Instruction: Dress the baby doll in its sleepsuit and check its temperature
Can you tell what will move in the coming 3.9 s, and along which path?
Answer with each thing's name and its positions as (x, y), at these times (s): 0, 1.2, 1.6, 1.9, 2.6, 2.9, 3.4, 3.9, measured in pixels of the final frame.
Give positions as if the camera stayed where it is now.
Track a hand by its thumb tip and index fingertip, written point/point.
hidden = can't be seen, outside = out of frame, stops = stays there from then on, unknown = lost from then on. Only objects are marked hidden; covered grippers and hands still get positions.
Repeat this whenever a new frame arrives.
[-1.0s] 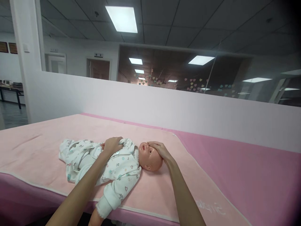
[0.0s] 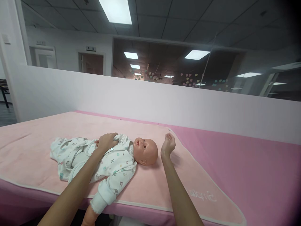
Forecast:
right hand: (165, 136)/(166, 132) (154, 140)/(150, 141) (150, 139)/(147, 137) (147, 138)/(143, 136) (152, 143)/(148, 137) (156, 144)/(156, 137) (151, 137)/(143, 140) (155, 136)/(151, 137)

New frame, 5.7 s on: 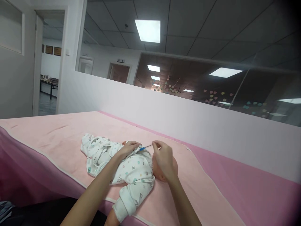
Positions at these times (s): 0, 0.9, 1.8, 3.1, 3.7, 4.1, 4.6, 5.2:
glass thermometer with blue tip: (147, 147) (173, 201) (176, 203) stops
left hand: (141, 144)/(142, 146) (141, 145)/(141, 147) (141, 146)/(142, 145) (143, 155)/(144, 156) unknown
right hand: (156, 142)/(154, 143) (184, 194)/(183, 192) (142, 159)/(138, 150) (145, 155)/(141, 152) (146, 159)/(140, 153) (145, 159)/(140, 152) (143, 159)/(138, 152) (140, 158)/(135, 151)

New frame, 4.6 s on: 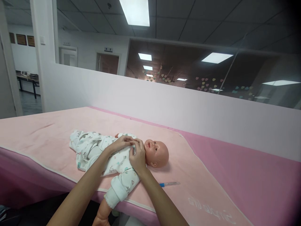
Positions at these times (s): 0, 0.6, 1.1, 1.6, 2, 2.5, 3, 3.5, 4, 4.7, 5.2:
left hand: (134, 144)/(137, 143) (127, 140)/(127, 142) (124, 144)/(127, 142) (125, 144)/(127, 140) (124, 150)/(128, 143) (123, 150)/(127, 141) (122, 149)/(125, 141) (123, 147)/(129, 138) (120, 152)/(128, 139) (112, 154)/(116, 150) (111, 152)/(113, 150)
right hand: (134, 148)/(130, 142) (132, 148)/(127, 142) (125, 149)/(125, 141) (126, 147)/(126, 149) (127, 146)/(127, 149) (127, 146)/(126, 148) (127, 146)/(126, 148) (125, 148)/(125, 149) (129, 146)/(126, 145) (116, 147)/(116, 148) (116, 147)/(116, 148)

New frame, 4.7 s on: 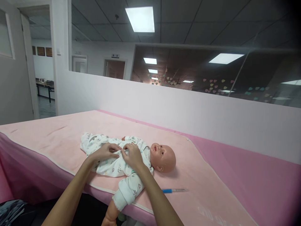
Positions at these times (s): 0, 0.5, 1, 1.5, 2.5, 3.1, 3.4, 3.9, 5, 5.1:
glass thermometer with blue tip: (174, 190) (174, 190) (174, 190) (178, 193) (174, 154) (202, 139) (181, 142) (196, 147) (171, 185) (171, 185)
left hand: (119, 156)/(123, 153) (118, 155)/(120, 153) (121, 154)/(121, 152) (140, 140)/(140, 142) (143, 149)/(145, 150) (143, 149)/(145, 150) (144, 149)/(145, 151) (143, 148)/(145, 149) stops
right hand: (123, 150)/(123, 151) (123, 149)/(123, 151) (130, 160)/(126, 154) (184, 193)/(179, 191) (199, 138)/(191, 138) (197, 139)/(190, 138) (192, 140)/(187, 140) (186, 145)/(182, 145) (159, 153)/(156, 146) (144, 151)/(140, 142)

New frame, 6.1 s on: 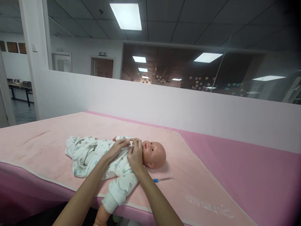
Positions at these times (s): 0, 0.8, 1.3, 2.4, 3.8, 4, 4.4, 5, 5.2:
left hand: (130, 141)/(131, 145) (131, 142)/(132, 144) (119, 148)/(120, 148) (119, 149)/(120, 150) (107, 152)/(109, 152) (107, 152)/(109, 153) (107, 151)/(109, 152) (113, 138)/(114, 140) (132, 145)/(133, 145)
right hand: (133, 148)/(129, 141) (133, 149)/(127, 143) (126, 150)/(122, 149) (120, 150)/(120, 149) (109, 153)/(109, 154) (109, 154)/(110, 153) (108, 153)/(112, 153) (157, 175)/(149, 171) (173, 181)/(168, 174)

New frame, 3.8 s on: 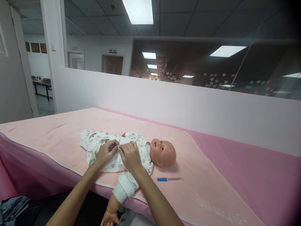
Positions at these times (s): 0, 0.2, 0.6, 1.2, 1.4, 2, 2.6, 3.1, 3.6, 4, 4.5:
glass thermometer with blue tip: (170, 179) (170, 179) (170, 179) (170, 179) (170, 179) (166, 141) hidden hidden hidden hidden hidden
white patterned baby sleepsuit: (120, 159) (121, 159) (121, 159) (121, 157) (121, 157) (122, 156) (124, 154) (124, 156) (123, 160) stops
left hand: (118, 147)/(119, 147) (117, 148)/(119, 148) (117, 146)/(119, 147) (123, 135)/(123, 136) (142, 142)/(142, 142) (145, 147)/(146, 145) (139, 133)/(141, 133) (133, 136)/(137, 136) (132, 140)/(138, 138) stops
right hand: (120, 149)/(119, 149) (119, 150)/(120, 148) (119, 149)/(122, 149) (166, 175)/(158, 169) (183, 182)/(177, 174) (179, 149)/(176, 155) (152, 137)/(148, 138) (147, 140)/(144, 142) (150, 146)/(151, 148) (165, 141)/(162, 140) (175, 148)/(170, 144)

